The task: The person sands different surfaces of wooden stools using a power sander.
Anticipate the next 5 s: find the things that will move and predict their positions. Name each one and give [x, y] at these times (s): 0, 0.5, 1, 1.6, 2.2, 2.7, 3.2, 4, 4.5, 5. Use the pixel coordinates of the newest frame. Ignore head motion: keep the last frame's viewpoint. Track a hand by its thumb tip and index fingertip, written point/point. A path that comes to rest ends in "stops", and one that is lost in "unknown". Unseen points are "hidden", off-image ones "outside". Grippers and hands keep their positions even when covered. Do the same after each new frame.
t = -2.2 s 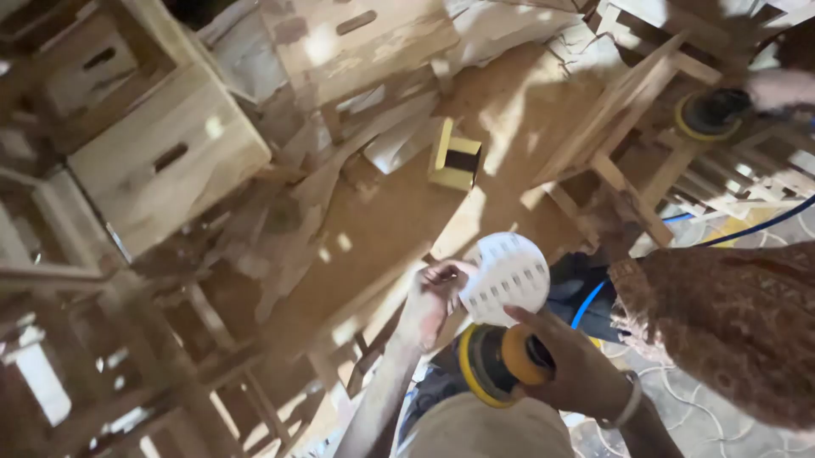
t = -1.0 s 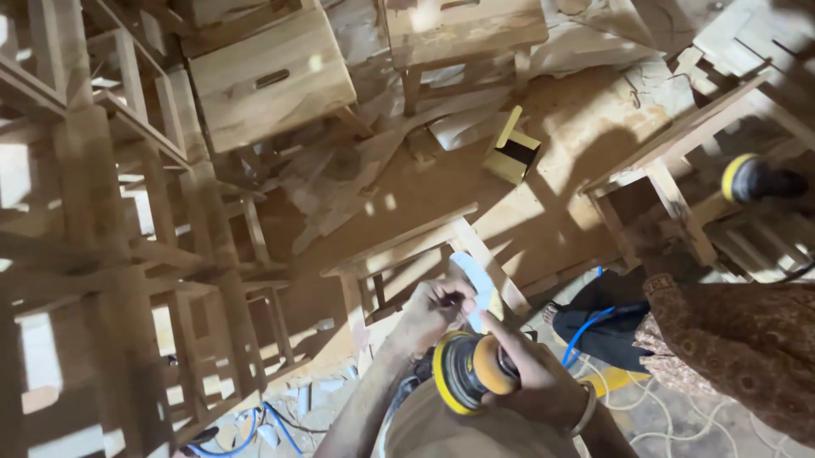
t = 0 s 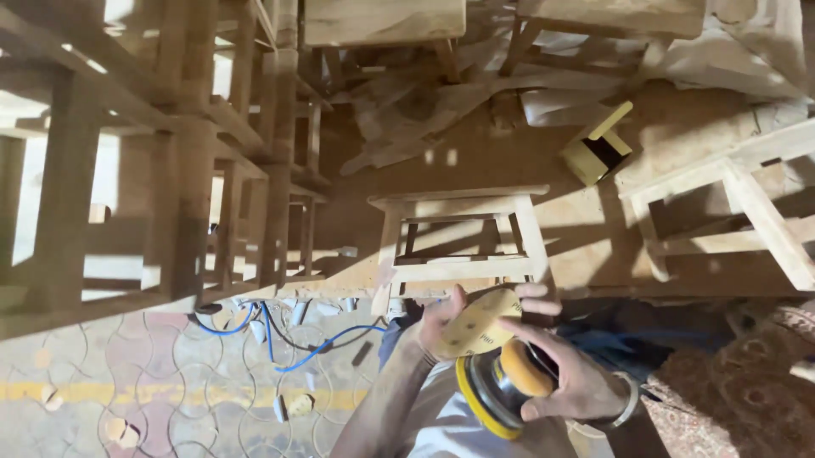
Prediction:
yellow, orange and black air sander with blue hose: [507, 384] [478, 371] [450, 339] [460, 341] [484, 352] [465, 330] [464, 265] [375, 260] [370, 277] [369, 300]
round tan sanding disc: [481, 323] [412, 303] [422, 308] [435, 316] [458, 322] [443, 311] hidden hidden hidden hidden
left hand: [447, 286]/[539, 294] [391, 290]/[442, 259] [396, 305]/[459, 267] [413, 312]/[471, 278] [449, 346]/[475, 297] [441, 324]/[455, 308] [364, 334]/[349, 299] [369, 356]/[369, 335] [342, 343]/[343, 327] [347, 309]/[355, 301]
right hand: [525, 415]/[505, 322] [485, 399]/[481, 335] [449, 370]/[462, 331] [453, 369]/[467, 329] [472, 377]/[501, 346] [470, 349]/[477, 308] [459, 280]/[471, 241] [368, 283]/[386, 260] [370, 291]/[379, 259] [376, 317]/[368, 280]

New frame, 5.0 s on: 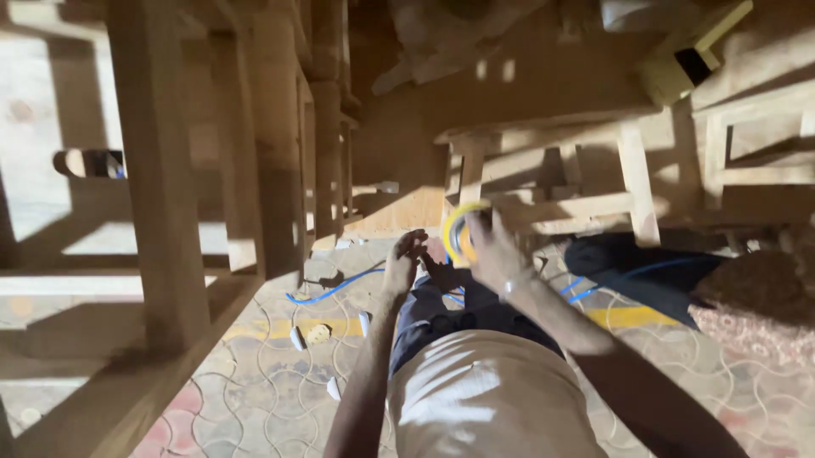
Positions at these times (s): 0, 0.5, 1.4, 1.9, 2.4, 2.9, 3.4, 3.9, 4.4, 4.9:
yellow, orange and black air sander with blue hose: [467, 235] [482, 165] [623, 146] [588, 150] [630, 201] [671, 195] [584, 185] [599, 191] [571, 200] [566, 199]
small wooden stool: [550, 178] [553, 168] [546, 174] [534, 173] [533, 168] [549, 159] [563, 150] [565, 161] [566, 159] [554, 160]
left hand: [417, 244]/[422, 235] [457, 211]/[456, 196] [478, 212]/[468, 202] [473, 207]/[459, 192] [466, 208]/[450, 194] [481, 199]/[463, 184] [491, 193]/[483, 177] [484, 196]/[482, 186] [481, 195]/[482, 183] [478, 195]/[474, 184]
right hand: [473, 255]/[468, 213] [479, 176]/[483, 144] [614, 162]/[652, 123] [582, 178]/[601, 136] [615, 215]/[652, 184] [669, 203]/[676, 182] [568, 202]/[594, 177] [589, 202]/[610, 165] [565, 216]/[587, 177] [558, 220]/[580, 183]

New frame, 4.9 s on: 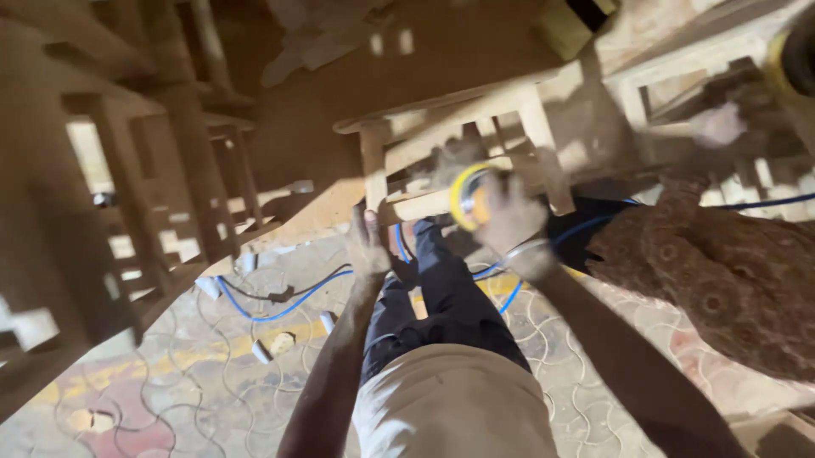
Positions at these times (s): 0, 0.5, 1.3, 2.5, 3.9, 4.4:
yellow, orange and black air sander with blue hose: [475, 197] [580, 221] [577, 111] [443, 138] [471, 67] [574, 55]
small wooden stool: [456, 155] [475, 150] [466, 142] [446, 147] [469, 135] [469, 143]
left hand: [369, 211]/[371, 195] [388, 201]/[383, 190] [380, 202]/[375, 188] [350, 234]/[350, 223] [415, 180]/[383, 188] [412, 185]/[371, 187]
right hand: [471, 220]/[487, 178] [561, 240]/[604, 202] [565, 126]/[589, 88] [437, 151]/[451, 111] [454, 84]/[464, 52] [568, 58]/[591, 18]

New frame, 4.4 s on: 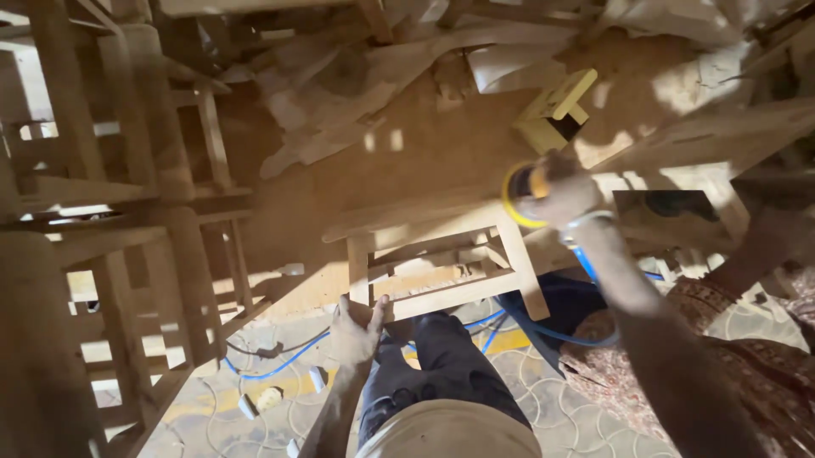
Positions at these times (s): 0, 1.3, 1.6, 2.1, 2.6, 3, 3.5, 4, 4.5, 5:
yellow, orange and black air sander with blue hose: [530, 191] [477, 288] [471, 237] [456, 242] [440, 248] [413, 284] [401, 292] [390, 300] [504, 383] [574, 414]
small wooden stool: [439, 257] [442, 246] [454, 249] [459, 253] [459, 250] [451, 251] [458, 253] [461, 244] [427, 270] [432, 261]
left hand: [385, 300]/[347, 297] [379, 278]/[368, 289] [386, 283]/[375, 293] [386, 287]/[374, 291] [388, 285]/[376, 300] [381, 285]/[369, 297] [386, 282]/[374, 294] [383, 286]/[365, 285] [517, 264]/[478, 236] [362, 265]/[364, 261]
right hand: [525, 192]/[542, 162] [471, 295]/[484, 270] [464, 255]/[474, 251] [386, 279]/[385, 272] [439, 262]/[439, 248] [420, 290]/[416, 271] [389, 327]/[385, 300] [391, 328]/[383, 302] [495, 390]/[529, 367] [554, 432]/[613, 407]

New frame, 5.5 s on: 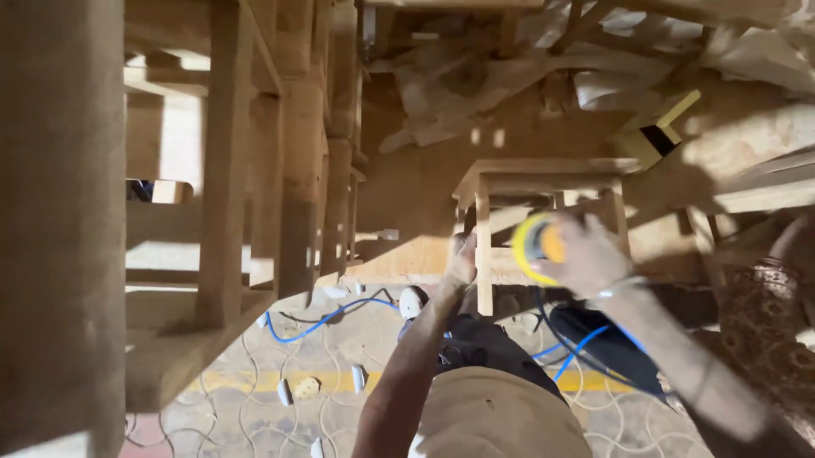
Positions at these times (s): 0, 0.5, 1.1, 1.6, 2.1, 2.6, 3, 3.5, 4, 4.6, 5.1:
yellow, orange and black air sander with blue hose: [542, 247] [471, 270] [565, 245] [539, 247] [641, 286] [612, 205] [518, 196] [576, 206] [651, 297] [531, 258] [579, 266]
left hand: [479, 237]/[487, 238] [480, 258]/[480, 237] [486, 261]/[479, 240] [491, 262]/[476, 241] [476, 233]/[486, 244] [489, 256]/[483, 239] [489, 246]/[485, 231] [495, 251]/[485, 230] [490, 248]/[482, 236] [492, 254]/[483, 241] [475, 243]/[479, 235]
right hand: [531, 267]/[555, 213] [476, 291]/[476, 236] [559, 264]/[579, 223] [541, 267]/[543, 224] [626, 302]/[661, 261] [607, 223]/[631, 177] [508, 205]/[526, 164] [569, 209]/[585, 190] [645, 314]/[656, 286] [537, 288]/[536, 240] [594, 292]/[594, 242]

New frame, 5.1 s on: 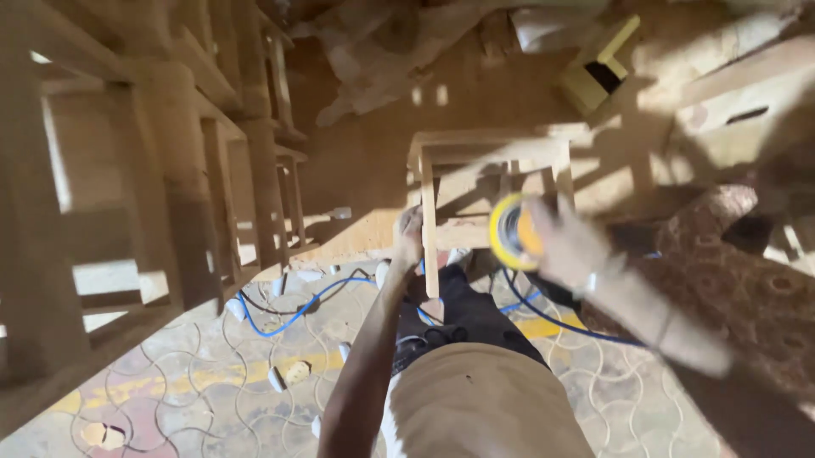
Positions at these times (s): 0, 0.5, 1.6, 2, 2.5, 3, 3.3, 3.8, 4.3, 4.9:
yellow, orange and black air sander with blue hose: [520, 232] [530, 117] [442, 120] [570, 111] [467, 150] [612, 113] [574, 169] [511, 249] [505, 259] [446, 246]
small wooden stool: [494, 193] [497, 199] [507, 191] [489, 184] [499, 183] [493, 190] [487, 186] [511, 167] stops
left hand: [422, 220]/[425, 211] [440, 222]/[417, 186] [453, 219]/[431, 172] [440, 213]/[416, 174] [443, 214]/[422, 176] [434, 207]/[419, 176] [433, 200]/[412, 171] [457, 188]/[444, 164] [449, 184]/[431, 159] [451, 189]/[439, 174]
right hand: [537, 257]/[532, 205] [520, 129]/[551, 71] [445, 136]/[433, 97] [569, 129]/[567, 88] [481, 176]/[487, 139] [606, 131]/[612, 97] [567, 183]/[595, 152] [512, 258]/[522, 235] [503, 271]/[516, 243] [429, 265]/[431, 244]

